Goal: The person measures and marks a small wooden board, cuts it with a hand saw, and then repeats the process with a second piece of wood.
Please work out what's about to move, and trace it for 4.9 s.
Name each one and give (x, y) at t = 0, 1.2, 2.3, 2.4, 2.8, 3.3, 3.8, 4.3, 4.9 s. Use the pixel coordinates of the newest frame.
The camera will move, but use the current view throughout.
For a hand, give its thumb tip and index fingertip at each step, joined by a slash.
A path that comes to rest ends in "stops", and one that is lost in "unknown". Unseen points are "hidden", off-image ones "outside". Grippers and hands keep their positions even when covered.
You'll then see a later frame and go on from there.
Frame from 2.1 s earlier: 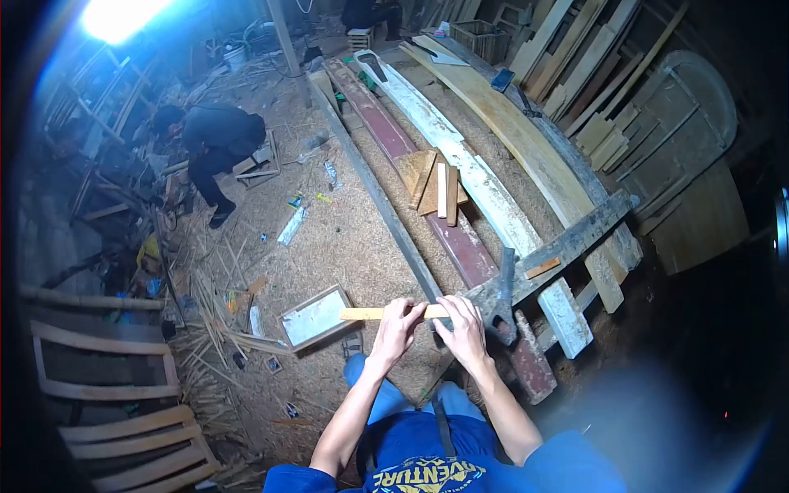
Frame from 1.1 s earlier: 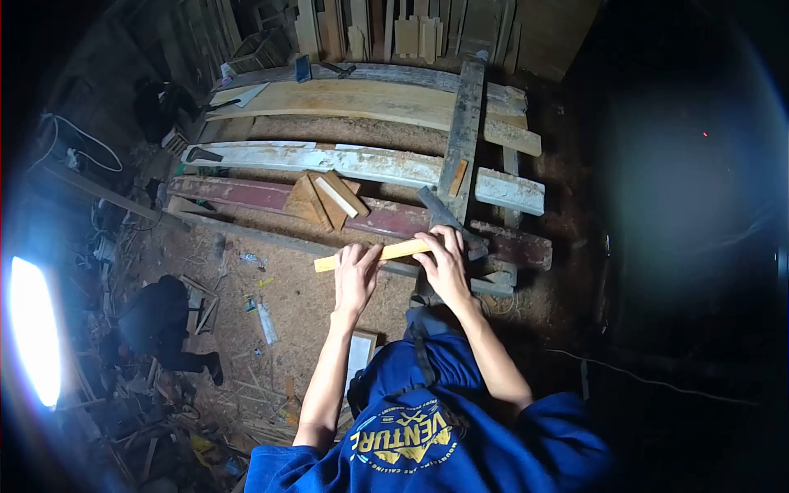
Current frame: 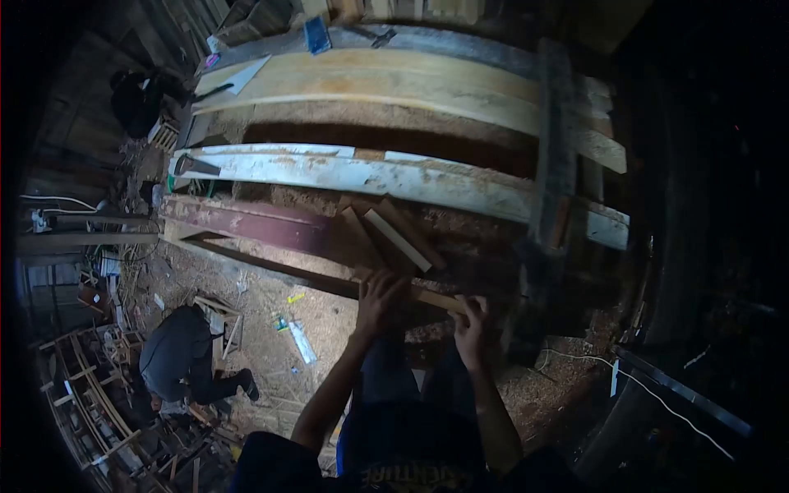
yellow-orange wooden strip: (414, 292) (373, 298) (376, 269) (376, 266) (361, 267) stops
left hand: (404, 301)/(405, 278) (373, 306)/(363, 297) (374, 280)/(371, 262) (375, 278)/(371, 260) (351, 273)/(332, 265) (334, 254)/(313, 247) (335, 254)/(317, 247) (341, 259)/(315, 257) (339, 261)/(308, 255)
right hand: (451, 312)/(458, 296) (396, 298)/(396, 273) (412, 278)/(409, 262) (413, 279)/(410, 263) (391, 285)/(389, 270) (412, 282)/(405, 274) stops

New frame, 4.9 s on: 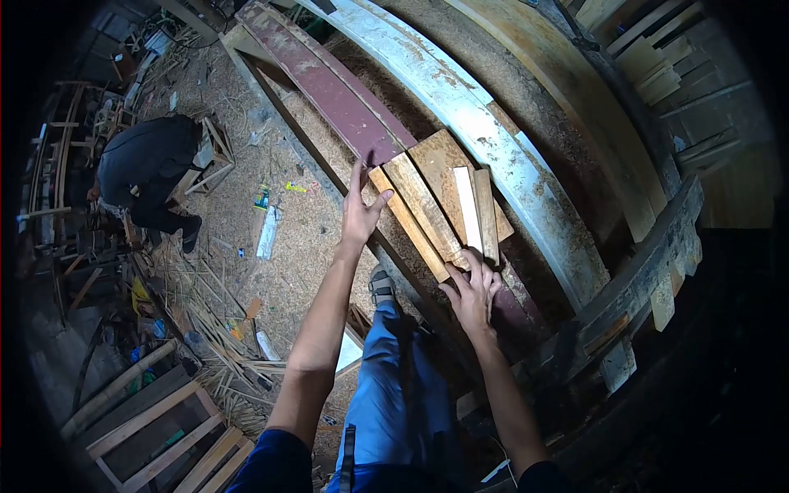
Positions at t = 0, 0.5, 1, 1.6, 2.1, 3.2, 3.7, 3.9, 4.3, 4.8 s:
pale white wooden strip: (469, 212) (469, 212) (469, 212) (477, 218) (474, 220) (526, 340) (540, 399) (575, 373) (582, 344) (584, 347)
brown wooden strip: (486, 217) (486, 217) (486, 217) (494, 217) (491, 216) (540, 337) (555, 391) (589, 365) (592, 339) (594, 341)
left hand: (391, 192)/(362, 158) (389, 193)/(376, 171) (396, 197)/(379, 170) (449, 220)/(446, 192) (448, 220)/(446, 190) (473, 368)/(470, 339) (483, 431)/(481, 412) (506, 419)/(506, 400) (552, 385)/(557, 365) (552, 384)/(557, 364)
right hand: (444, 285)/(448, 267) (435, 282)/(448, 265) (459, 277)/(474, 257) (470, 280)/(491, 256) (478, 275)/(488, 250) (516, 387)/(525, 377) (529, 434)/(538, 428) (563, 409)/(577, 402) (570, 385)/(586, 372) (569, 389)/(588, 373)

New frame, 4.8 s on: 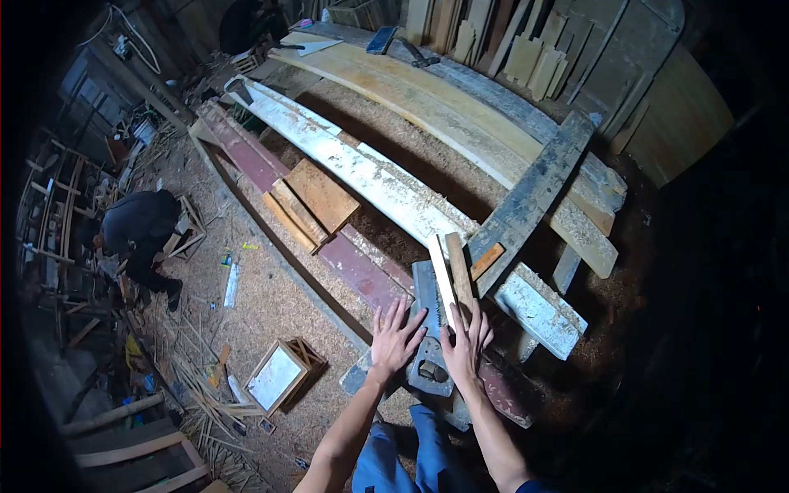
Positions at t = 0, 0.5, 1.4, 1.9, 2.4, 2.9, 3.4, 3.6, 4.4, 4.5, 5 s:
thick weathered wooden batten: (300, 212) (300, 212) (300, 212) (300, 212) (296, 209) (310, 205) (315, 194) (315, 192) (324, 182) stops
left hand: (425, 332)/(422, 309) (416, 328)/(415, 307) (334, 309)/(323, 289) (310, 255)/(298, 233) (313, 253)/(301, 236) (314, 252)/(301, 236) (311, 209)/(298, 199) stops
right hand: (443, 331)/(453, 304) (425, 341)/(435, 319) (392, 323)/(398, 302) (313, 242)/(313, 227) (314, 240)/(314, 229) (336, 228)/(333, 218) (339, 216)/(337, 208) (340, 214)/(338, 206) (347, 208)/(346, 200) (349, 206)/(349, 196) (349, 208)/(354, 197)

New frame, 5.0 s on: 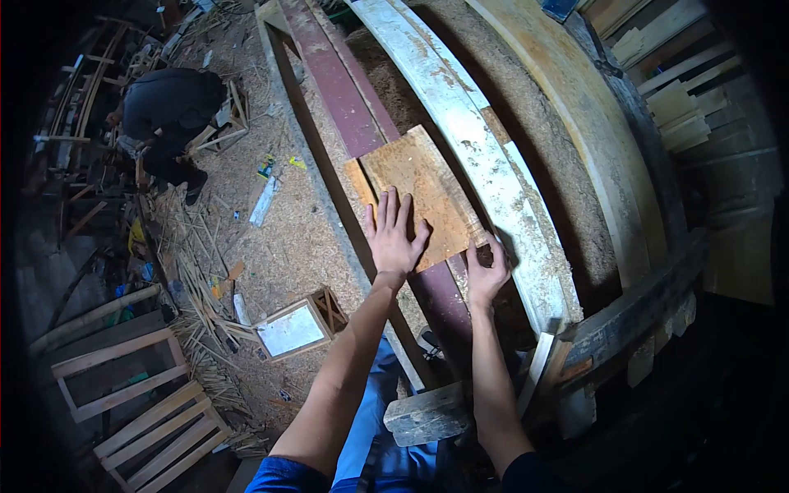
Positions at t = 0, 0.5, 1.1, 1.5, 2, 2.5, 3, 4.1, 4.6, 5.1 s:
yellow-orange wooden strip: (375, 212) (375, 212) (375, 212) (375, 212) (375, 212) (375, 212) (375, 212) (375, 212) (386, 225) (376, 239)
thick weathered wooden batten: (451, 182) (457, 181) (455, 182) (452, 182) (455, 184) (455, 184) (455, 184) (455, 184) (455, 184) (433, 183)
right hand: (473, 243)/(487, 234) (473, 243)/(486, 237) (472, 245)/(485, 238) (472, 246)/(482, 240) (461, 290)/(490, 269) (491, 398)/(515, 386) (495, 414)/(517, 404) (406, 305)/(443, 284) (389, 271)/(411, 258) (396, 281)/(411, 268)

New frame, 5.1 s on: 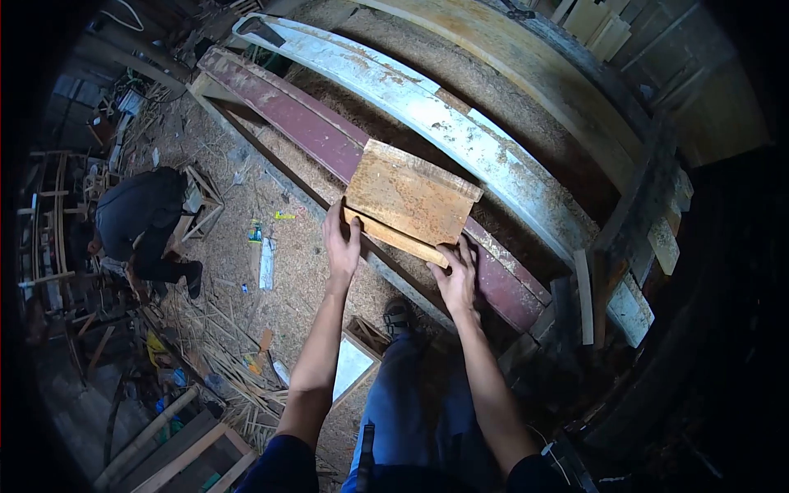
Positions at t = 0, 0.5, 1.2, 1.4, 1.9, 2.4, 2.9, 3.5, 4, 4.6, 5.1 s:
left hand: (354, 219)/(339, 199) (344, 229)/(339, 209) (339, 225)/(336, 208) (338, 225)/(337, 207) (343, 234)/(338, 214) (408, 276)/(388, 249) (538, 331)/(534, 310) (562, 348)/(558, 323) (569, 332)/(564, 315) (554, 335)/(550, 318) (554, 331)/(547, 311)
right hand: (430, 266)/(439, 248) (434, 267)/(441, 249) (431, 265)/(442, 249) (433, 264)/(442, 249) (436, 266)/(448, 245) (467, 297)/(480, 277) (577, 334)/(592, 314) (582, 328)/(599, 310) (589, 330)/(602, 312) (584, 333)/(598, 315) (586, 333)/(592, 322)

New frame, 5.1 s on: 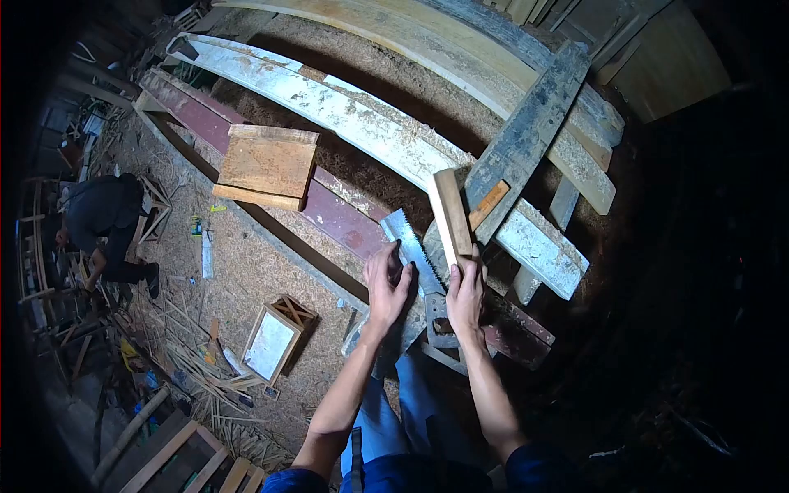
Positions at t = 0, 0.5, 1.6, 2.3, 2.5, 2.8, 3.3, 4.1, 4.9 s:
pale white wooden strip: (441, 226) (437, 225) (308, 187) (293, 192) (286, 183) (289, 189) (292, 193) (286, 187) (295, 195)
left hand: (409, 267)/(393, 245) (408, 263)/(395, 240) (282, 218)/(274, 197) (274, 207)/(269, 185) (270, 207)/(268, 186) (271, 209)/(273, 185) (267, 192)/(264, 168) (264, 178)/(264, 156) (239, 143)/(228, 133)
right hand: (453, 269)/(459, 256) (454, 271)/(463, 259) (314, 220)/(323, 219) (288, 221)/(300, 204) (271, 223)/(288, 194) (273, 242)/(279, 186) (275, 245)/(279, 199) (270, 235)/(282, 183) (283, 169)/(302, 136)

